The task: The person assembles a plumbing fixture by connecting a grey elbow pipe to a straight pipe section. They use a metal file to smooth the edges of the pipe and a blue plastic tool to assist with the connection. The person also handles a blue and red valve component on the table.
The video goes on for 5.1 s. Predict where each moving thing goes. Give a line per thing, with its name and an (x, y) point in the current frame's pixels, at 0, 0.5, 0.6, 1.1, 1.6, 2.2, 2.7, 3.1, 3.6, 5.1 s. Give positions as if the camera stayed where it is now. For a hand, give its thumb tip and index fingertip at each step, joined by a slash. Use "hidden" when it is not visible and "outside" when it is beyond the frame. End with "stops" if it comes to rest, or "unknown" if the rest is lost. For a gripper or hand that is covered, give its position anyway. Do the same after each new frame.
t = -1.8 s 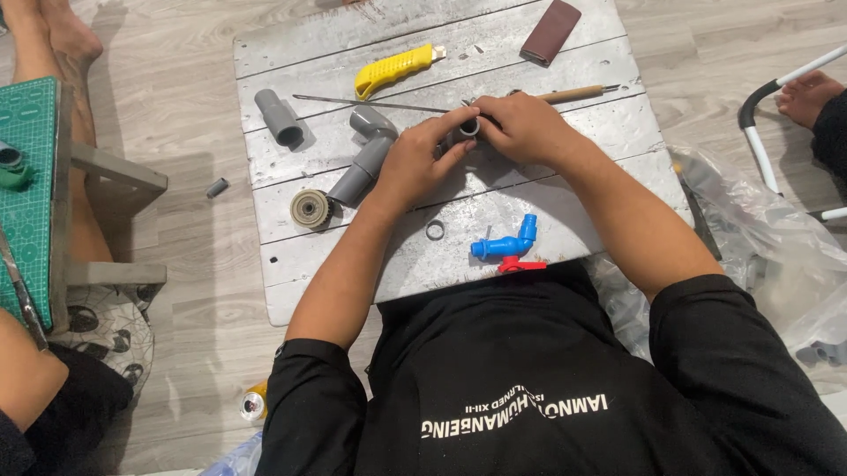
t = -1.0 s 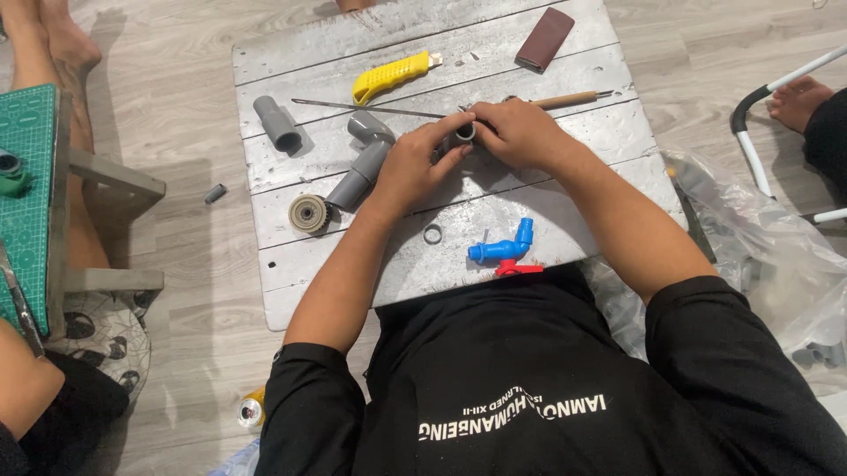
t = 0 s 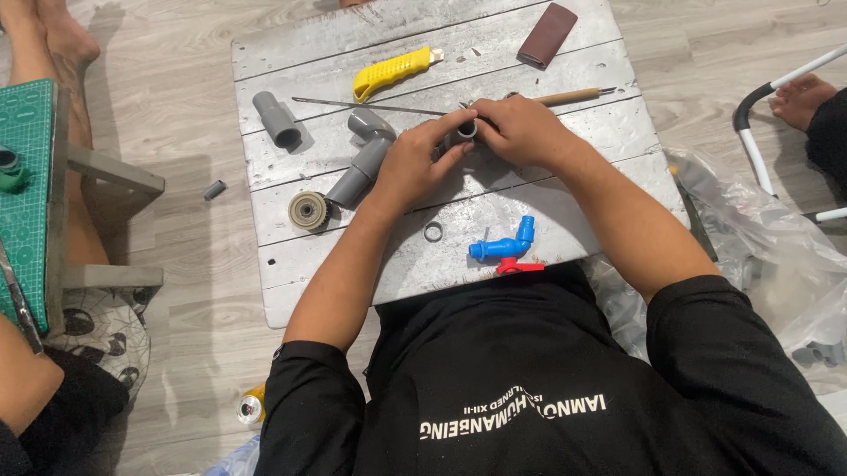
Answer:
long thin metal file with dark handle: (410, 108) (410, 109) (409, 110) (409, 109) (409, 110) (409, 110) (409, 110) (410, 111) (410, 112) (406, 81)
left hand: (471, 149)/(472, 106) (469, 148)/(472, 109) (470, 150)/(473, 107) (466, 149)/(472, 110) (466, 150)/(472, 111) (468, 150)/(473, 111) (468, 150)/(473, 111) (467, 152)/(473, 111) (469, 150)/(474, 112) (461, 137)/(448, 104)
right hand: (473, 119)/(482, 129) (473, 117)/(482, 128) (473, 117)/(482, 128) (480, 124)/(474, 121) (480, 125)/(473, 123) (481, 125)/(474, 122) (482, 126)/(475, 124) (482, 126)/(479, 125) (481, 127)/(479, 125) (479, 108)/(478, 109)

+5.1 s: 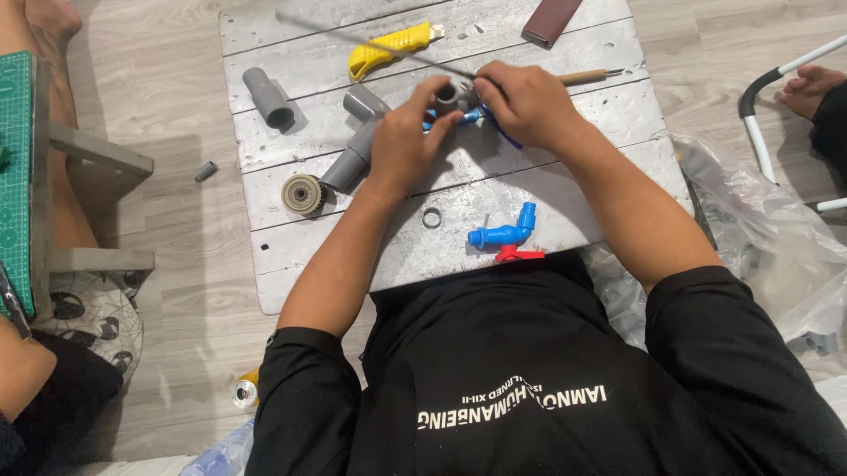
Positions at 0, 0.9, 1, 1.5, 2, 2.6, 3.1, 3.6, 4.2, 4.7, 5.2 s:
grey PVC tee fitting: (451, 99) (392, 66) (384, 65) (401, 67) (418, 73) (407, 73) stops
long thin metal file with dark handle: (404, 54) (397, 63) (399, 64) (395, 63) (388, 63) stops
left hand: (462, 116)/(448, 80) (418, 77)/(384, 59) (408, 75)/(377, 62) (420, 80)/(395, 64) (438, 89)/(406, 67) (402, 82)/(373, 63) (397, 77)/(372, 54) stops

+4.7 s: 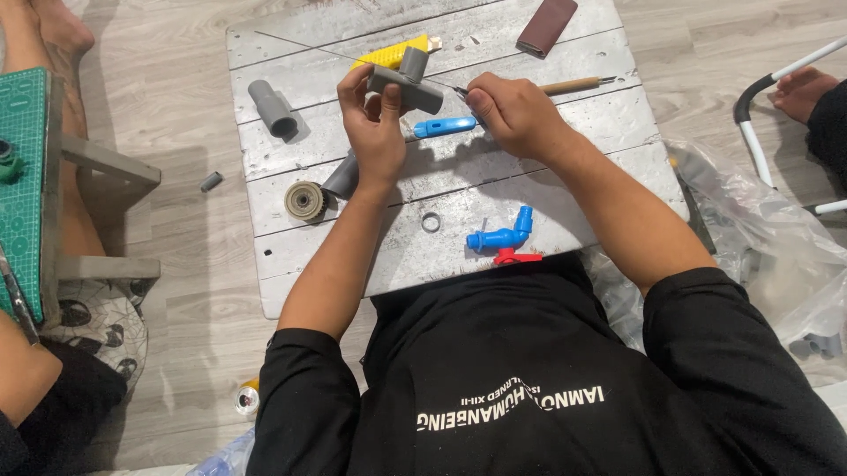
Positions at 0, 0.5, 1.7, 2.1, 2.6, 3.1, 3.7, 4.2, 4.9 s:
grey PVC tee fitting: (406, 86) (407, 84) (394, 83) (405, 114) (410, 116) (412, 118) (416, 118) (422, 127) (428, 132)
long thin metal file with dark handle: (388, 69) (388, 70) (389, 81) (385, 125) (388, 133) (392, 131) (390, 133) (415, 145) (415, 156)
left hand: (394, 87)/(375, 65) (394, 86)/(374, 66) (362, 76)/(372, 63) (394, 83)/(412, 76) (417, 104)/(433, 103) (411, 98)/(426, 99) (422, 102)/(434, 91) (420, 106)/(436, 112) (425, 112)/(441, 106)
right hand: (469, 94)/(475, 106) (469, 95)/(473, 105) (469, 98)/(471, 102) (460, 120)/(468, 111) (460, 125)/(471, 117) (464, 116)/(474, 121) (460, 117)/(475, 122) (480, 98)/(491, 120) (470, 108)/(489, 124)

